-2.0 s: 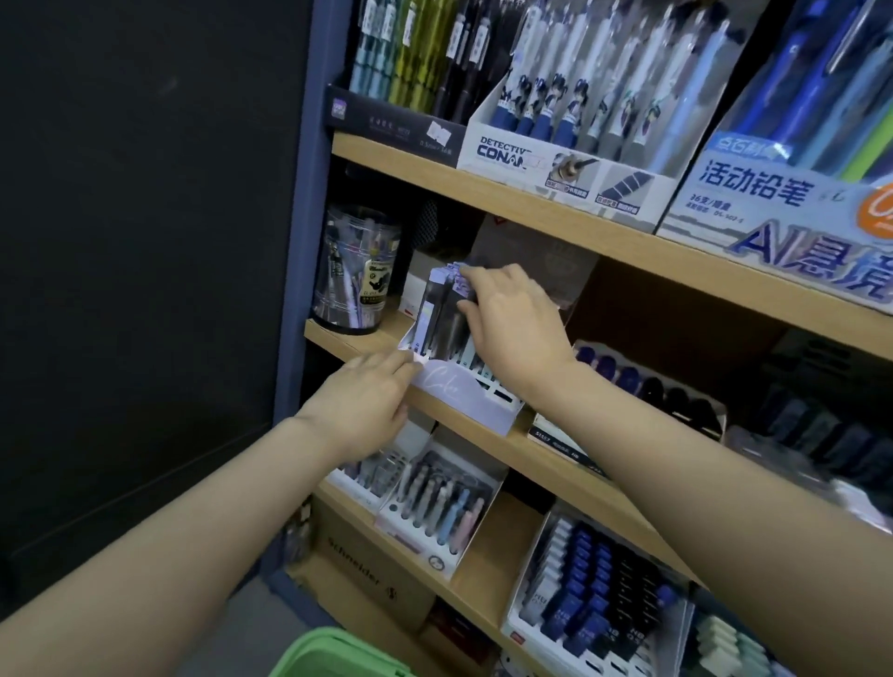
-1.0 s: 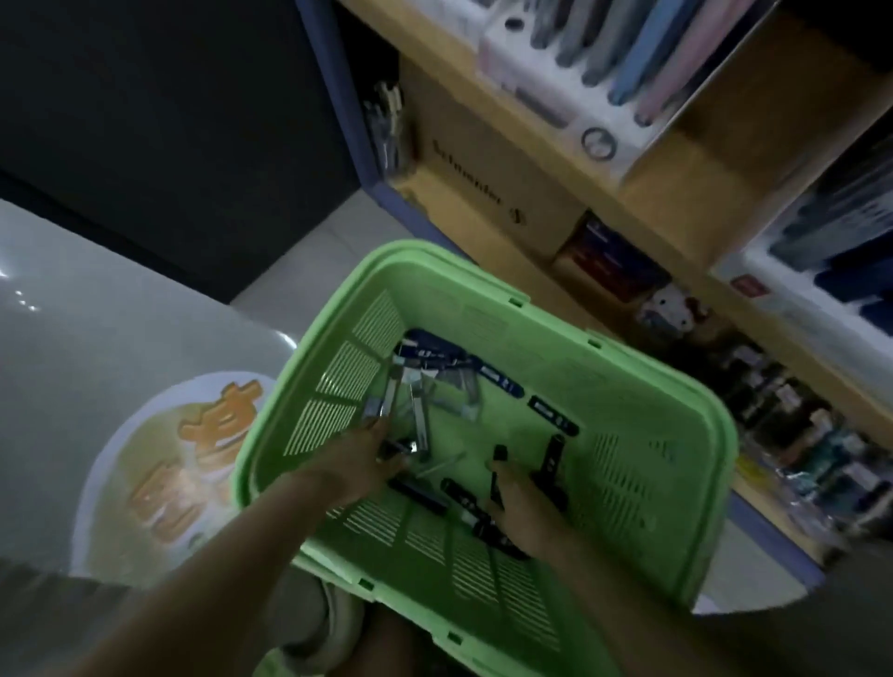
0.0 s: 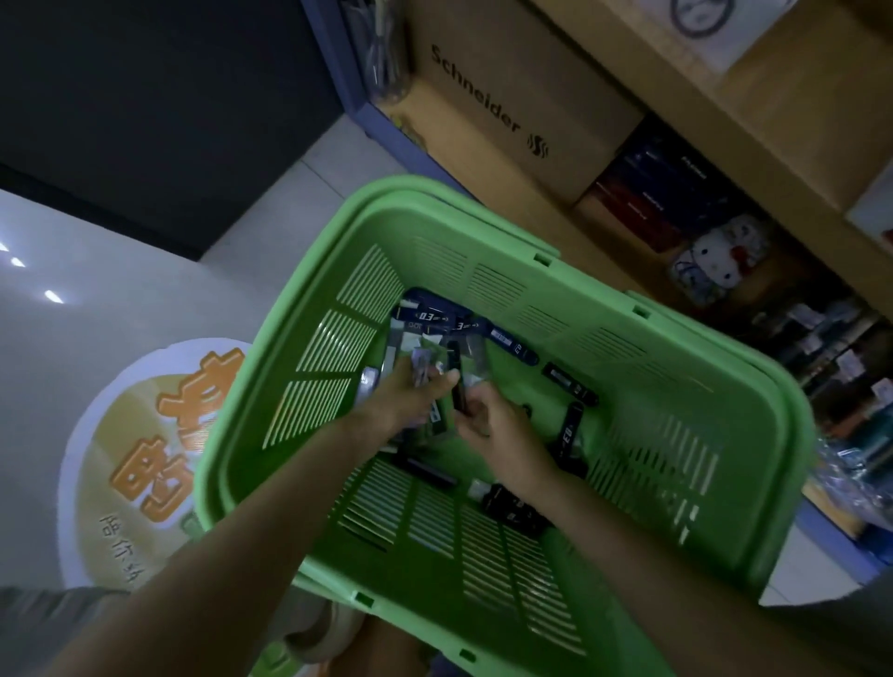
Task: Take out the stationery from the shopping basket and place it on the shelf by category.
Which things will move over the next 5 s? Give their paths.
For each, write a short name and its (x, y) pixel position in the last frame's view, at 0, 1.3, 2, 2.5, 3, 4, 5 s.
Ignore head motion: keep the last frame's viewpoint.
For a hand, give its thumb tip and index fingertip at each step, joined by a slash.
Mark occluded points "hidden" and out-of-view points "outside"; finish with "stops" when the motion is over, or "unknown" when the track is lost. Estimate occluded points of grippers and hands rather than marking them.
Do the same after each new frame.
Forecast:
black 0.3 lead case: hidden (360, 391) (348, 397) (354, 384) (358, 393) (339, 400) hidden
purple holographic lead case: (367, 382) (350, 377) (340, 379) (349, 364) (350, 370) hidden hidden
clear lead case: hidden (425, 394) (383, 405) (387, 397) (389, 406) (374, 366) hidden
left hand: (456, 369)/(446, 358) (384, 384)/(391, 376) (374, 387)/(388, 375) (382, 376)/(394, 366) (384, 384)/(396, 370) (441, 375)/(438, 396) unknown
right hand: (449, 415)/(459, 410) (418, 398)/(418, 404) (376, 406)/(399, 395) (432, 347)/(434, 299) (453, 343)/(457, 331) (478, 392)/(456, 388) unknown

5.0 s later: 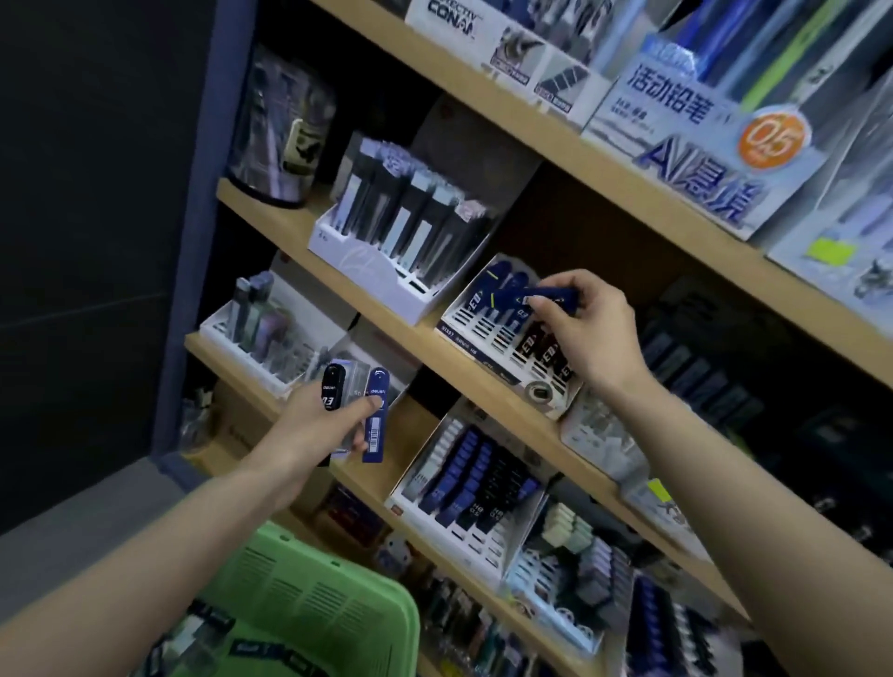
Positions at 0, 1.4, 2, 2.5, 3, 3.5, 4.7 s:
black 0.3 lead case: (332, 391) (348, 382) (349, 382) (340, 384) (341, 383) (353, 380) (352, 379)
clear lead case: (354, 384) (368, 372) (368, 372) (362, 374) (363, 373) (374, 372) (375, 373)
blue 0.3 lead case: (546, 297) (527, 303) (520, 310) stops
blue 0.3 lead case: (375, 415) (388, 402) (389, 404) (384, 406) (385, 406) (399, 401) (507, 301)
left hand: (373, 401)/(373, 408) (384, 387)/(382, 398) (384, 390)/(379, 401) (380, 391)/(376, 404) (380, 390)/(376, 404) (397, 386)/(392, 399) (402, 384)/(394, 385)
right hand: (531, 293)/(534, 285) (520, 289)/(525, 285) (524, 301)/(530, 291) (518, 299)/(525, 285) (532, 288)/(531, 287) (530, 281)/(531, 273) (513, 285)/(513, 276)

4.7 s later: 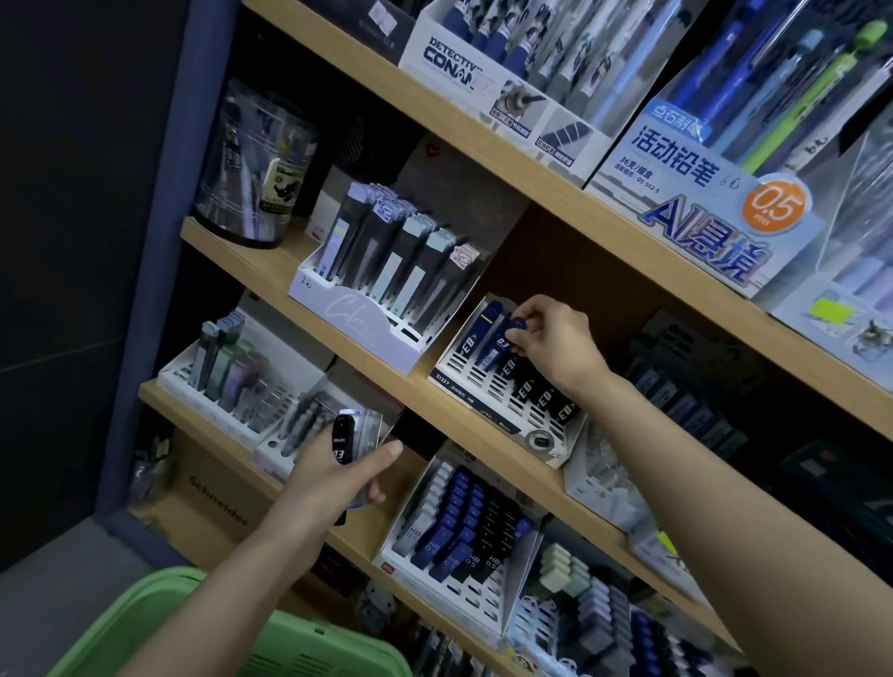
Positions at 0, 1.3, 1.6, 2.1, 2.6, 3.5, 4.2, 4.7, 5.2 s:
black 0.3 lead case: (343, 441) (331, 442) (330, 438) (390, 487) (506, 514) (537, 505) (504, 518) (494, 509) (514, 534)
purple holographic lead case: hidden (352, 430) (352, 428) (403, 465) (511, 493) (534, 484) (506, 532) (498, 486) (518, 504)
clear lead case: (368, 433) (407, 429) (382, 480) (557, 493) (683, 445) (648, 455) hidden hidden hidden
clear lead case: hidden hidden hidden hidden hidden (527, 551) (579, 503) (695, 444) (649, 454)
left hand: (399, 444)/(390, 444) (390, 423)/(395, 440) (390, 442)/(387, 449) (427, 470)/(413, 514) (526, 498)/(522, 541) (557, 496)/(562, 509) (532, 484)/(541, 486) (521, 482)/(520, 502) (509, 481)/(530, 499)
right hand: (507, 329)/(508, 320) (434, 409)/(421, 410) (377, 517)/(382, 506) (564, 469)/(559, 474) (696, 430)/(713, 424) (660, 433)/(655, 427) (568, 497)/(567, 456) (712, 426)/(726, 416) (653, 437)/(654, 435)

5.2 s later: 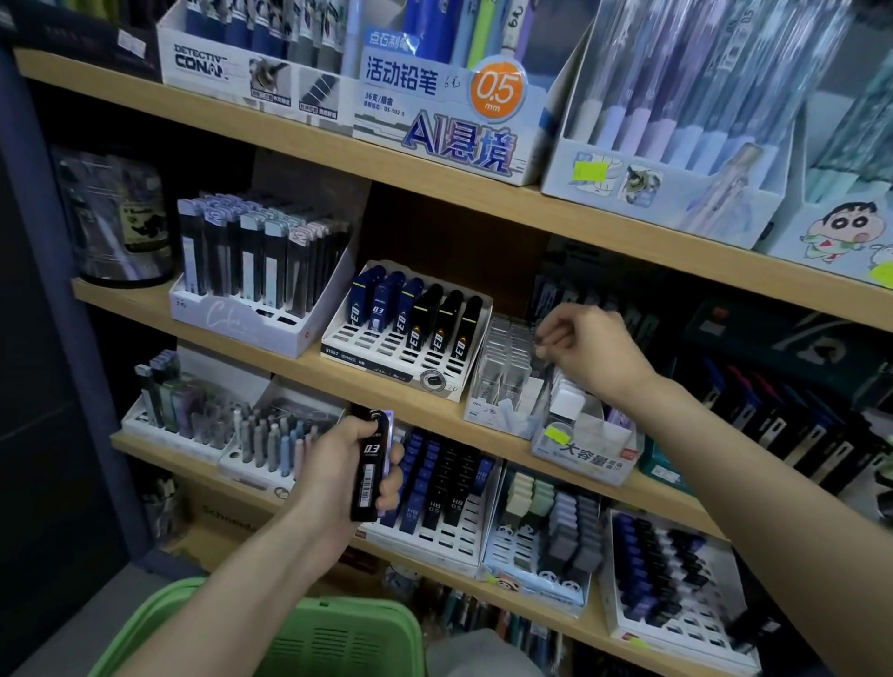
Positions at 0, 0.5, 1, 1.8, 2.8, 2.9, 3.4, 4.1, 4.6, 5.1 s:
black 0.3 lead case: (370, 465) (397, 448) (412, 388) (444, 332) (443, 324) stops
purple holographic lead case: (389, 440) (386, 419) (352, 457) (306, 428) (320, 405) (306, 404) (387, 379) (668, 387) (631, 399) (624, 405)
left hand: (380, 422)/(398, 432) (410, 403)/(427, 415) (362, 410)/(387, 426) (308, 384)/(340, 384) (319, 416)/(335, 411) (306, 419)/(310, 416) (376, 362)/(378, 342) (592, 410)/(610, 384) (592, 416)/(613, 381) (594, 417)/(616, 379)
right hand: (540, 346)/(537, 343) (427, 394)/(427, 353) (416, 368)/(429, 343) (441, 318)/(439, 303) (314, 369)/(311, 364) (301, 392)/(297, 387) (333, 403)/(347, 373) (648, 374)/(677, 355) (634, 366)/(621, 358) (633, 395)/(633, 384)

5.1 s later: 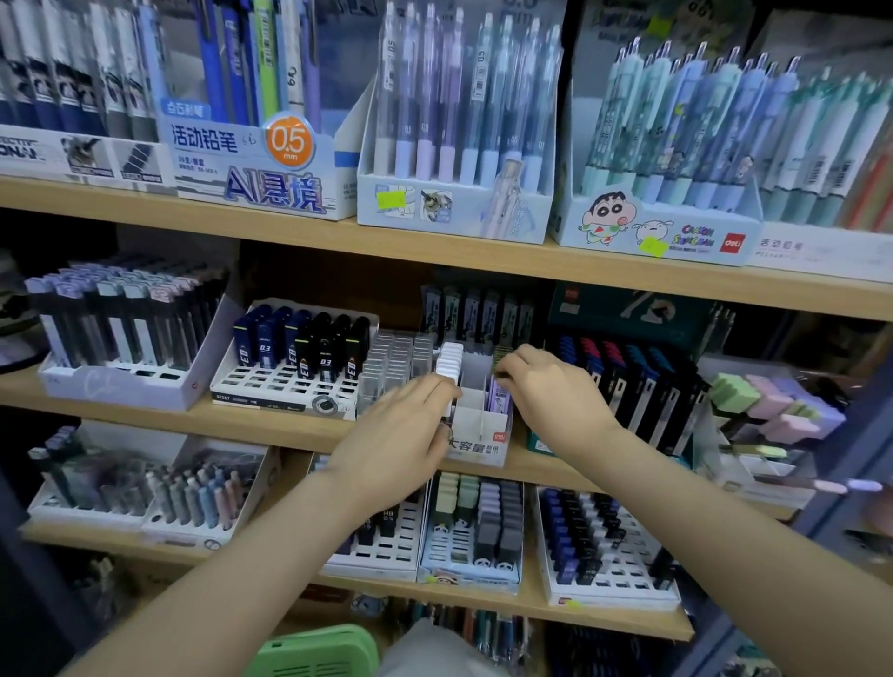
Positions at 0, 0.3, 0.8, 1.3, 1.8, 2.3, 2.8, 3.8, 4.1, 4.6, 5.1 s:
long lead tube with pale blue cap: hidden hidden hidden hidden hidden hidden hidden outside outside outside (204, 647)
left hand: (456, 412)/(474, 374) (406, 459)/(415, 432) outside outside outside outside outside outside outside outside (194, 655)/outside
right hand: (504, 382)/(505, 373) (475, 407)/(478, 395) outside outside outside outside outside outside outside outside outside

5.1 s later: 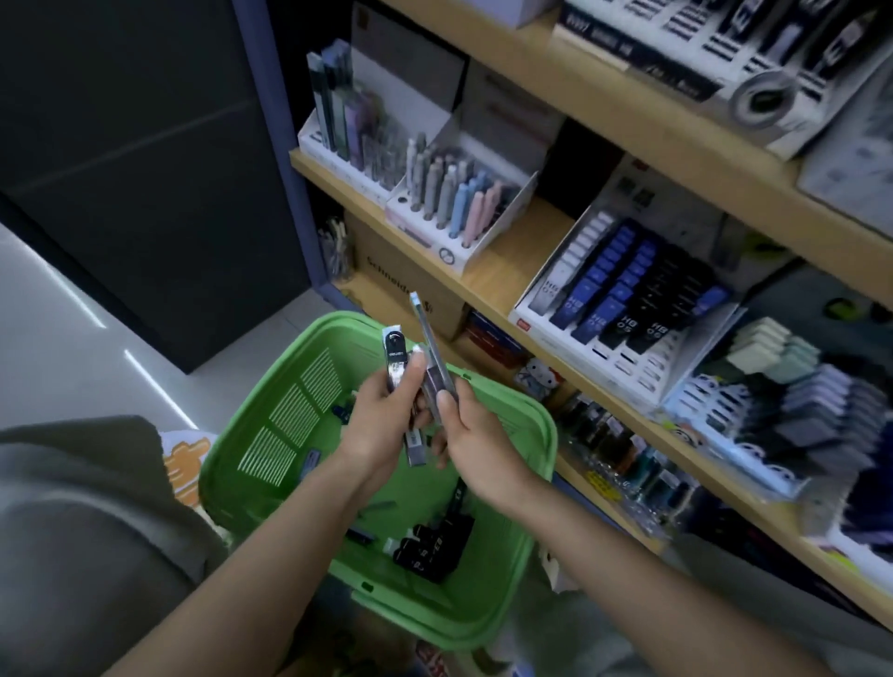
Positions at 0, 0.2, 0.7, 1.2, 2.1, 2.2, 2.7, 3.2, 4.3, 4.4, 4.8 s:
black 0.3 lead case: (395, 362) (422, 360) (453, 319) (471, 266) (283, 83) (287, 78) (301, 85) (305, 93) (285, 89) (293, 94) (314, 109)
long lead tube with pale blue cap: (431, 349) (462, 347) (526, 344) (570, 353) outside outside outside outside outside outside outside
bunch of white-capped lead cases: (414, 436) (427, 438) (471, 412) (480, 376) (327, 171) (327, 167) (340, 169) (341, 173) (323, 169) (331, 174) (345, 187)
left hand: (427, 353)/(437, 384) (468, 365)/(455, 392) (527, 327)/(516, 347) (555, 301)/(555, 299) (358, 90)/(357, 106) (363, 93)/(354, 102) (367, 93)/(372, 113) (364, 97)/(369, 122) (354, 95)/(353, 104) (359, 96)/(364, 109) (372, 110)/(379, 128)
right hand: (435, 387)/(419, 378) (455, 386)/(436, 365) (539, 385)/(511, 369) (543, 364)/(577, 374) outside outside outside outside outside outside outside

